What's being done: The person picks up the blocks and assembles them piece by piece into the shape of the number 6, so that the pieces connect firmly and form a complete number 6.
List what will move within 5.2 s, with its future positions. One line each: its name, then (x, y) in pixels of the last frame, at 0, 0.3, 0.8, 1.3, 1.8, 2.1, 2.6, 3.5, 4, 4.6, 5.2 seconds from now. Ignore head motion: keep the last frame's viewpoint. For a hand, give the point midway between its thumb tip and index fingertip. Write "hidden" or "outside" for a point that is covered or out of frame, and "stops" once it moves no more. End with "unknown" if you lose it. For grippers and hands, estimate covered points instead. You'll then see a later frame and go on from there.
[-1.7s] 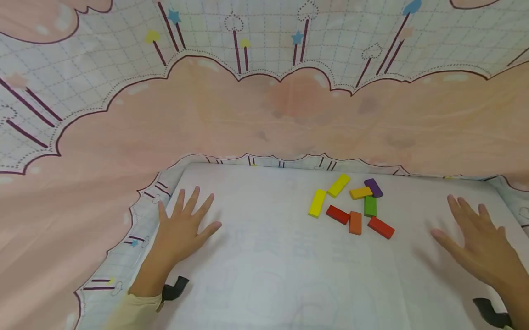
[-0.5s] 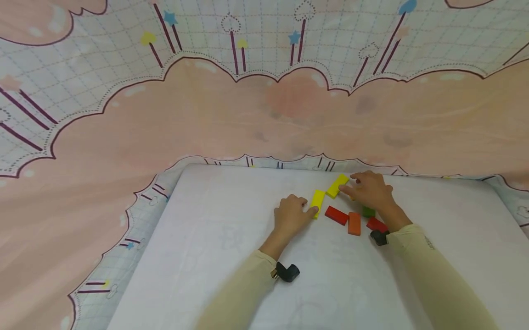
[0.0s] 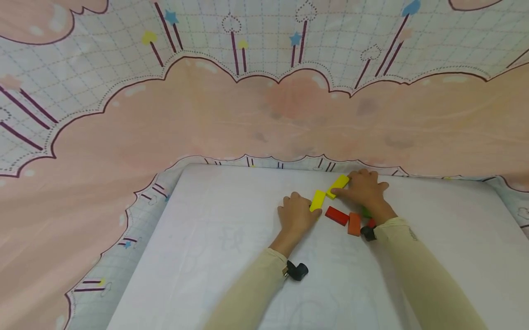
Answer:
yellow block: (317, 202) (318, 202) (284, 213) (269, 221) (272, 219) stops
yellow block: (337, 186) (337, 185) (328, 188) (300, 195) (293, 191) (293, 192) (290, 193) stops
left hand: (309, 208) (307, 208) (279, 212) (265, 212) (269, 212) (267, 215) (265, 220) (264, 221) unknown
right hand: (336, 185) (333, 181) (325, 183) (298, 188) (292, 186) (293, 187) (289, 190) stops

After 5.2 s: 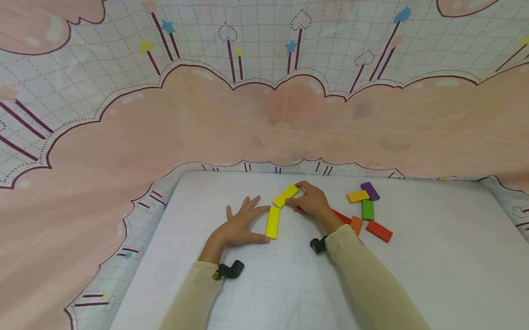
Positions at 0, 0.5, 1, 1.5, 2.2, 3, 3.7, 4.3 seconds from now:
red block: (343, 217) (343, 217) (343, 217) (337, 220) (338, 220) (319, 226) (301, 235) (291, 237)
right hand: (285, 195) (289, 190) (320, 202) (329, 216) (329, 221) (310, 224) (295, 230) (286, 234)

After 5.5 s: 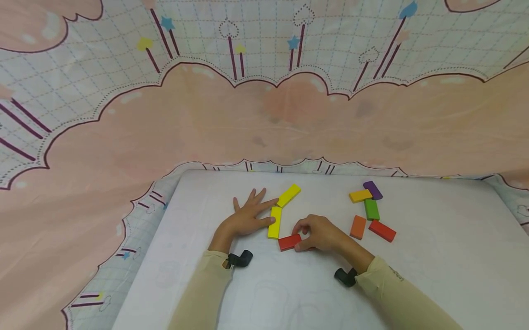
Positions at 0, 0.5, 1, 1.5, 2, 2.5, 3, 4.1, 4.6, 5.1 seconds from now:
orange block: (358, 227) (358, 227) (358, 227) (358, 227) (358, 227) (358, 227) (358, 227) (358, 227) (355, 229) (332, 243)
right hand: (288, 242) (286, 243) (286, 243) (287, 243) (286, 243) (286, 243) (293, 233) (352, 225) (345, 227) (324, 237)

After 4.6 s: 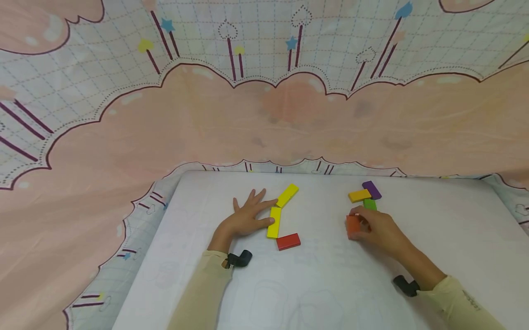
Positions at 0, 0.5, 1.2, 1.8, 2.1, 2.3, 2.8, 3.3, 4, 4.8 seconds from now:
orange block: (354, 227) (331, 241) (314, 250) (315, 247) (314, 246) (314, 245) (313, 245) (311, 247) (311, 246) (313, 239)
right hand: (344, 226) (323, 236) (307, 245) (308, 248) (307, 246) (307, 245) (307, 244) (306, 245) (305, 246) (308, 239)

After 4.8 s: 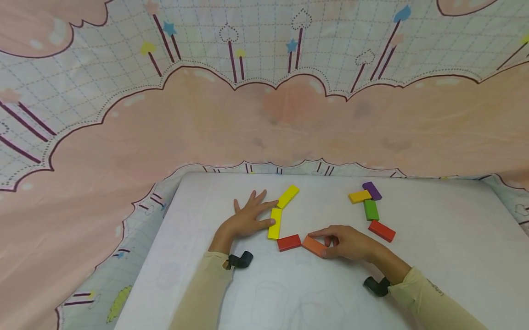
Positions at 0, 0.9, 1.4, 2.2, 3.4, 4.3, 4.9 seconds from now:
red block: (382, 231) (382, 231) (382, 231) (381, 229) (370, 240) (343, 262) (332, 266)
right hand: (309, 245) (358, 224) (380, 232) (379, 235) (361, 236) (335, 257) (325, 261)

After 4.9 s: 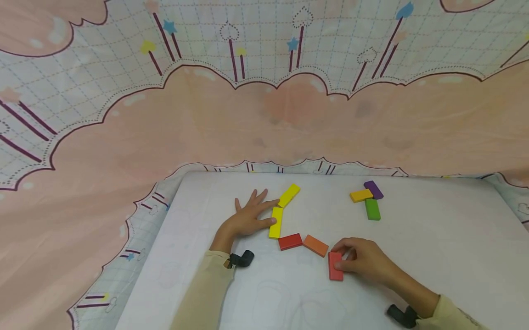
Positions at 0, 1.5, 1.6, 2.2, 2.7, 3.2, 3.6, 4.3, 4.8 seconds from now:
right hand: (327, 260) (326, 269) (326, 269) (326, 269) (325, 269) (330, 256) (353, 221) (365, 208) (361, 213)

